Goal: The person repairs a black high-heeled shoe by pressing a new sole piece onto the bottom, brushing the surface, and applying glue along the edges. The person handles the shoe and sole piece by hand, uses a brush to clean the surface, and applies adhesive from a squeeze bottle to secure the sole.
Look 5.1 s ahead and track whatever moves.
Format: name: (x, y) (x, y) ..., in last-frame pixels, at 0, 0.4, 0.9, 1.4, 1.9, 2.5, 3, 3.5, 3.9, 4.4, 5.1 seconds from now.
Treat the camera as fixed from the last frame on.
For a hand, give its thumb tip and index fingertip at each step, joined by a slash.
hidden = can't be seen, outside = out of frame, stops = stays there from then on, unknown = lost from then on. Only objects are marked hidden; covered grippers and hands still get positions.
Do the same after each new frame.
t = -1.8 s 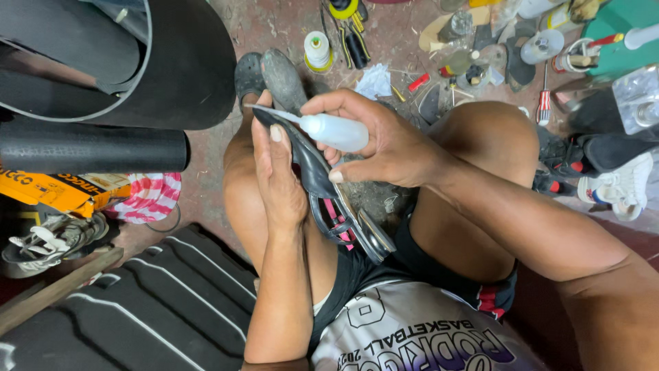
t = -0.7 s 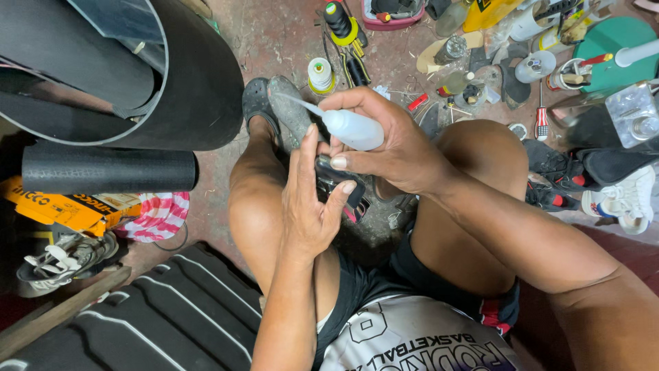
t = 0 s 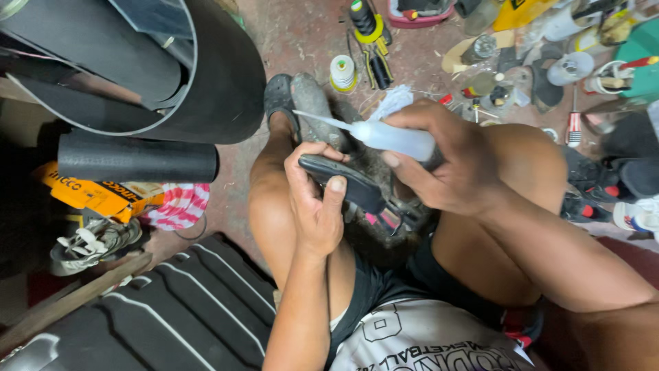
black high-heeled shoe: (355, 189) (345, 179) (329, 167) (331, 169) (332, 169) (334, 167) (333, 166) (346, 175) (337, 181) (336, 184) (349, 183)
translucent glue squeeze bottle: (393, 140) (402, 158) (411, 175) (402, 176) (401, 175) (400, 174) (400, 174) (399, 138) (367, 140) (367, 144) (370, 133)
left hand: (341, 177)/(318, 143) (344, 182)/(311, 156) (341, 178)/(304, 164) (341, 180)/(307, 157) (342, 178)/(308, 154) (343, 176)/(310, 154) (344, 176)/(310, 152) (326, 172)/(307, 150) (310, 167)/(305, 155) (314, 172)/(306, 163) (328, 191)/(269, 152)
right hand: (387, 157)/(395, 126) (396, 170)/(398, 142) (406, 184)/(401, 154) (400, 184)/(397, 154) (399, 184)/(397, 156) (399, 186)/(398, 155) (402, 183)/(397, 154) (395, 153)/(395, 128) (349, 186)/(354, 113) (348, 181)/(349, 119) (352, 166)/(355, 115)

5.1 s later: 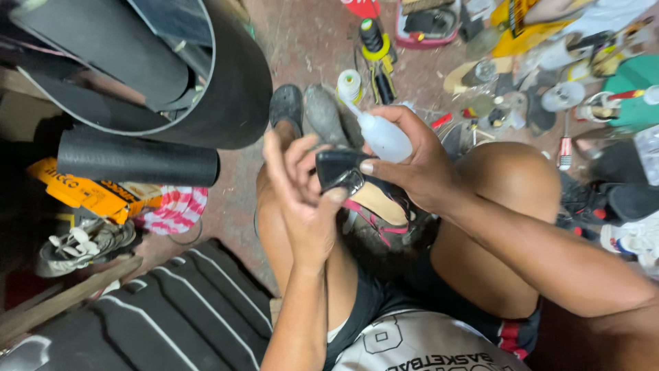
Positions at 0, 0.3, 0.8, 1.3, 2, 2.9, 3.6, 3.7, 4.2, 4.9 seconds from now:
black high-heeled shoe: (360, 185) (366, 163) (362, 153) (289, 131) (252, 149) (253, 150) (256, 152) (257, 151) (255, 151) (251, 150)
translucent glue squeeze bottle: (384, 137) (404, 112) (421, 120) (389, 76) (421, 119) (413, 138) (406, 141) stops
left hand: (342, 191)/(284, 150) (330, 212)/(354, 202) (322, 151)/(355, 143) (321, 147)/(310, 127) (297, 150)/(285, 140) (301, 146)/(290, 141) (308, 147)/(294, 142) (308, 146)/(294, 141) (304, 145)/(293, 142) (299, 147)/(289, 144)
right hand: (364, 168)/(369, 119) (378, 145)/(391, 92) (394, 154)/(403, 94) (371, 120)/(366, 61) (418, 134)/(428, 99) (409, 151)/(412, 116) (404, 153)/(407, 121) stops

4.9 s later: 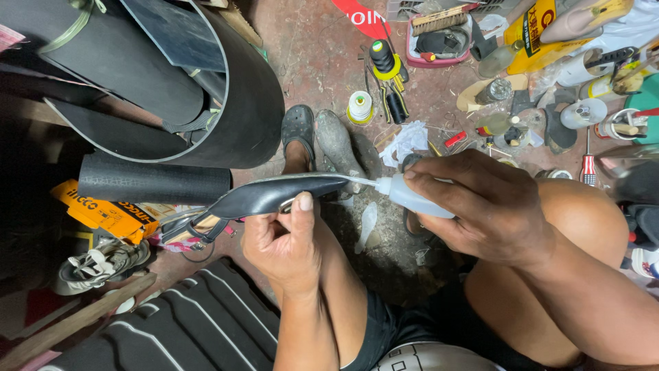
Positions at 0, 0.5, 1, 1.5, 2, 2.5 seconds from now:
translucent glue squeeze bottle: (415, 195) (416, 195) (417, 200) (419, 199) (420, 200) (436, 161)
left hand: (304, 196)/(294, 192) (288, 196)/(278, 192) (285, 195)/(275, 189) (285, 193)/(276, 189) (287, 193)/(276, 188) (293, 195)/(282, 188)
right hand: (413, 200)/(415, 178) (414, 202)/(416, 178) (415, 208)/(417, 183) (414, 205)/(419, 184) (416, 205)/(419, 185) (414, 183)/(428, 143)

